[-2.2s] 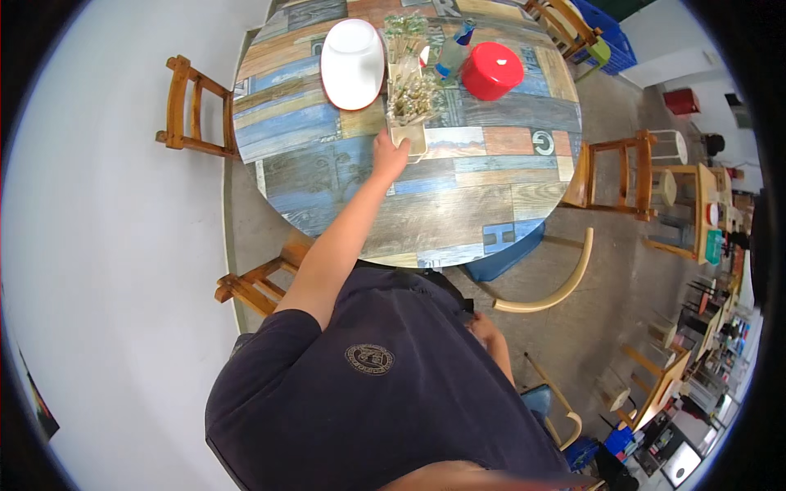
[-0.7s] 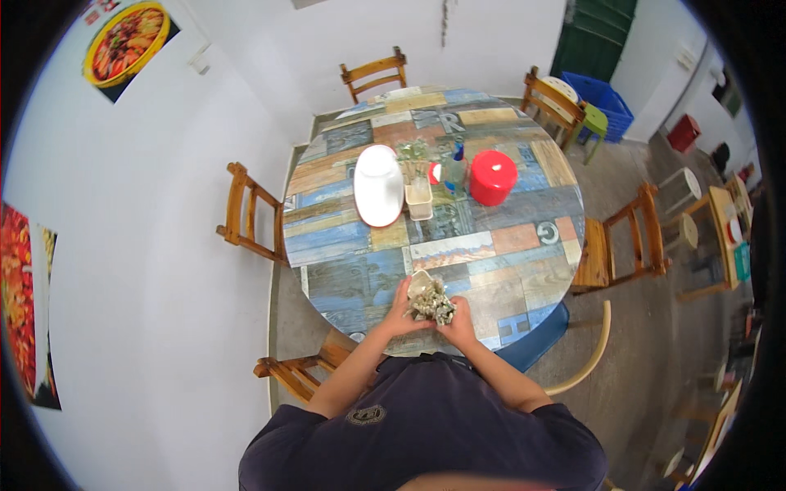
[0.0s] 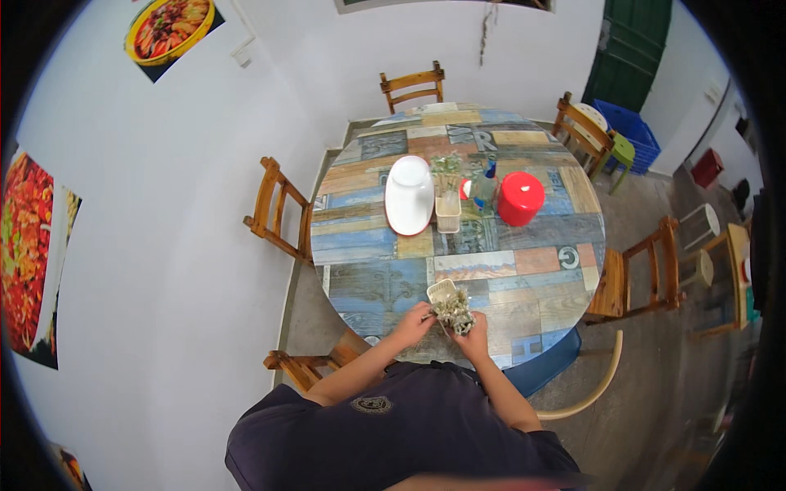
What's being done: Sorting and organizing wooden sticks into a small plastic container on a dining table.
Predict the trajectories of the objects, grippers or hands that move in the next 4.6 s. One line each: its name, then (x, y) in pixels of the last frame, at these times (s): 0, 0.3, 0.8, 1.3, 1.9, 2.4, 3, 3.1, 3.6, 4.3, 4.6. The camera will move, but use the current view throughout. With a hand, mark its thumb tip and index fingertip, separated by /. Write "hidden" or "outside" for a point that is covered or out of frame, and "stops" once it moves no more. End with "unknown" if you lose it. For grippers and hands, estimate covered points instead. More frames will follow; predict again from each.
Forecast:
few wrapped wooden chopsticks: hidden hidden hidden hidden hidden (398, 291) (434, 317) stops
left hand: (438, 320)/(441, 309) (426, 312)/(429, 297) (376, 288)/(376, 283) (412, 297)/(403, 286) (430, 302)/(431, 296) (372, 270)/(378, 274) (428, 298)/(424, 282) (438, 309)/(442, 291) (443, 308)/(445, 303) (438, 315)/(440, 306) (440, 311)/(436, 306)

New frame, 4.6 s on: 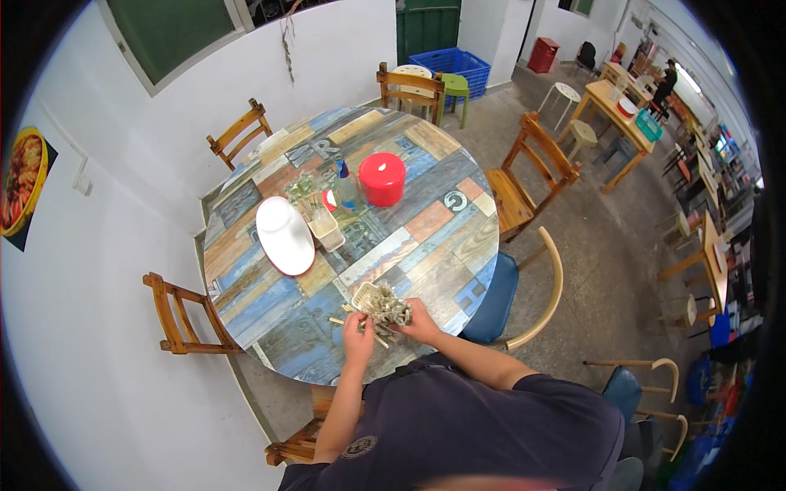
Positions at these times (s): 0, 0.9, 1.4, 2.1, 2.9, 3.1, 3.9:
beige plastic chopstick holder: (372, 302) (391, 290) (389, 298) (398, 287) stops
few wrapped wooden chopsticks: hidden hidden hidden (408, 302) (363, 310) (375, 313) (372, 301)
left hand: (373, 319)/(368, 318) (342, 322)/(339, 324) (353, 313)/(336, 311) (410, 303)/(400, 302) (334, 300)/(333, 303) (357, 296)/(352, 300) (416, 312)/(406, 308)
right hand: (395, 326)/(404, 302) (418, 313)/(425, 290) (461, 305)/(460, 290) (427, 302)/(424, 280) (427, 307)/(423, 291) stops

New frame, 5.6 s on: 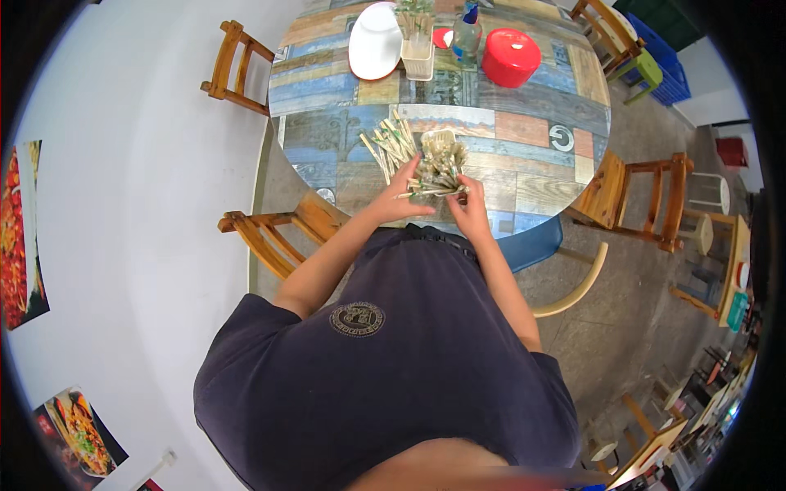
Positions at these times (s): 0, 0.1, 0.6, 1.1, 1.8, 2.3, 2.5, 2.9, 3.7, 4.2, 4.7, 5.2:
few wrapped wooden chopsticks: hidden hidden hidden hidden (414, 178) (379, 160) (363, 142) (401, 148) hidden hidden hidden hidden
bunch of wrapped wooden chopsticks: hidden hidden hidden hidden hidden hidden hidden hidden (418, 165) (406, 165) (381, 150) (405, 154)
left hand: (430, 210)/(420, 155) (446, 197)/(424, 145) (450, 178)/(437, 139) (464, 174)/(447, 142) (429, 181)/(422, 168) (377, 139)/(378, 145) (348, 121)/(353, 127) (408, 136)/(392, 127) (434, 176)/(426, 162) (420, 170)/(414, 157) (376, 129)/(372, 134) (414, 185)/(409, 144)
right hand: (450, 198)/(459, 174) (451, 198)/(460, 173) (450, 197)/(460, 169) (450, 196)/(466, 169) (449, 182)/(462, 158) (454, 182)/(462, 163) (455, 185)/(465, 166) (448, 187)/(459, 163) stops

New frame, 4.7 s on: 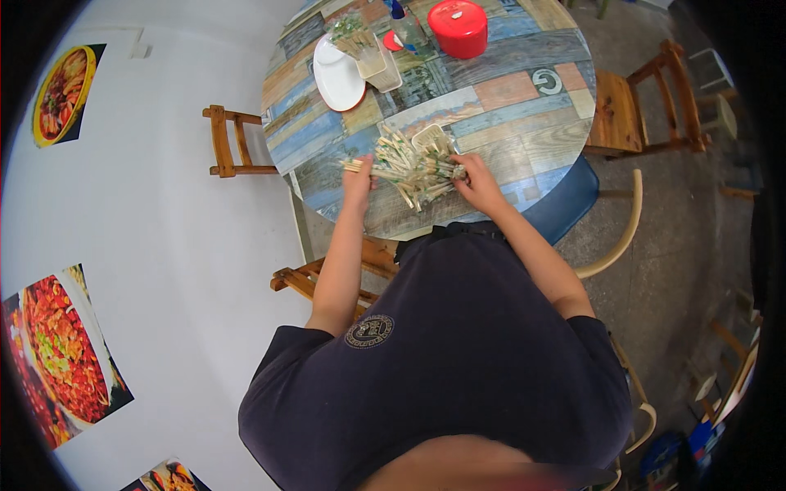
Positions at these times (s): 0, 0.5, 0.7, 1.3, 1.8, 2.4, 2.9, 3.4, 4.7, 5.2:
bunch of wrapped wooden chopsticks: (383, 172) (405, 167) hidden hidden hidden hidden hidden hidden hidden hidden
bunch of wrapped wooden chopsticks: hidden hidden (431, 179) (414, 187) (373, 177) (388, 159) (400, 153) (400, 153) hidden hidden
bunch of wrapped wooden chopsticks: hidden hidden hidden hidden hidden hidden hidden (428, 163) (380, 172) (397, 165)
left hand: (370, 155)/(370, 161) (425, 192)/(406, 156) (449, 189)/(436, 165) (410, 182)/(404, 175) (331, 166)/(334, 173) (367, 141)/(371, 152) (411, 181)/(392, 159) (444, 164)/(434, 154) (364, 151)/(365, 156) (394, 152)/(378, 146)

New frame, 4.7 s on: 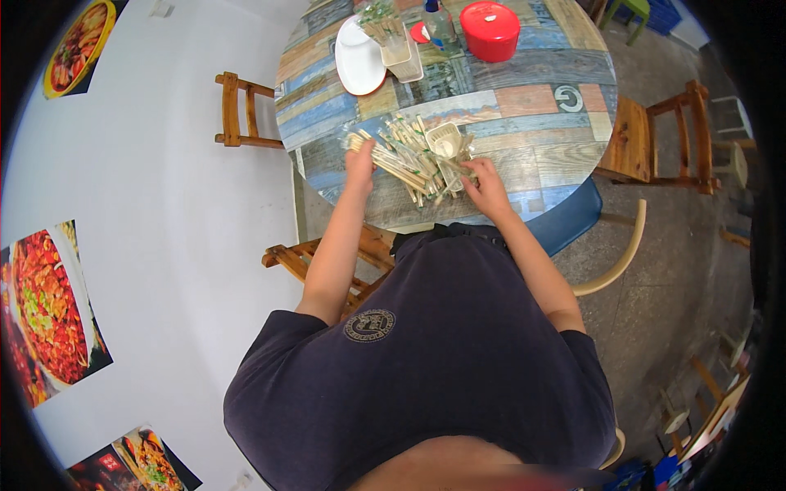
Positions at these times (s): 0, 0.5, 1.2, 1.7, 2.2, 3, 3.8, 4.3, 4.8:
beige plastic chopstick holder: (450, 153) (448, 153) (449, 152) (449, 152) (449, 152) (453, 159) (459, 160) stops
bunch of wrapped wooden chopsticks: (388, 162) (406, 158) (406, 158) (406, 158) (406, 158) hidden hidden hidden hidden
bunch of wrapped wooden chopsticks: (459, 160) (459, 160) (470, 147) (460, 161) (470, 165) (404, 159) stops
left hand: (375, 139)/(375, 144) (404, 144)/(389, 135) (444, 210)/(442, 161) (469, 171)/(459, 143) (482, 176)/(476, 146) (402, 147)/(399, 148) (393, 171)/(379, 166) (397, 166)/(394, 164) (390, 162)/(389, 167)
right hand: (466, 179)/(465, 165) (465, 178)/(464, 163) (463, 161)/(480, 128) (457, 177)/(463, 151) (456, 179)/(476, 149) (470, 198)/(475, 172) (479, 188)/(486, 170) (469, 198)/(479, 178) (470, 196)/(479, 180)

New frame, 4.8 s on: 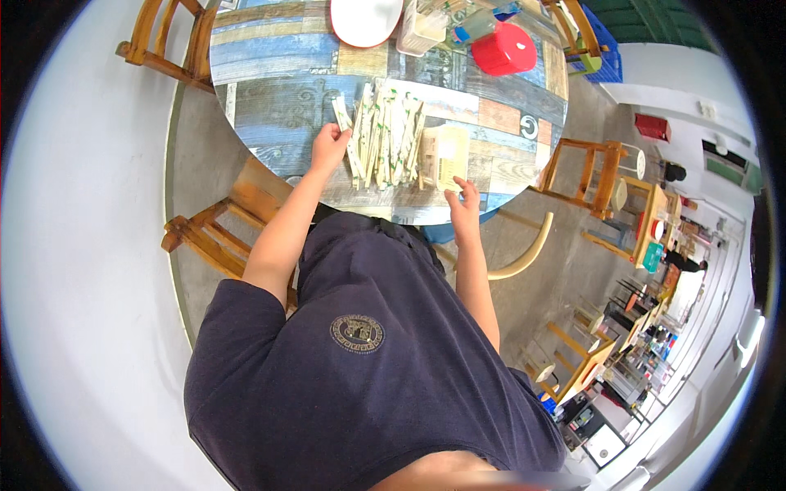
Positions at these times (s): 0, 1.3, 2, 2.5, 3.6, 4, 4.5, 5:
wrapped pair of wooden chopsticks: (348, 136) (325, 149) (329, 152) (330, 141) (329, 136) (327, 142) (329, 130) (437, 163)
left hand: (351, 131)/(344, 134) (337, 147)/(327, 153) (343, 151)/(330, 157) (339, 141)/(334, 139) (341, 145)/(333, 134) (345, 150)/(333, 143) (339, 136)/(334, 131) (429, 172)/(431, 168)
right hand: (447, 192)/(455, 178) (442, 184)/(446, 171) (429, 185)/(440, 172) (424, 185)/(434, 176) (444, 179)/(446, 169) (434, 186)/(439, 173) (425, 186)/(429, 172) (444, 183)/(456, 160)

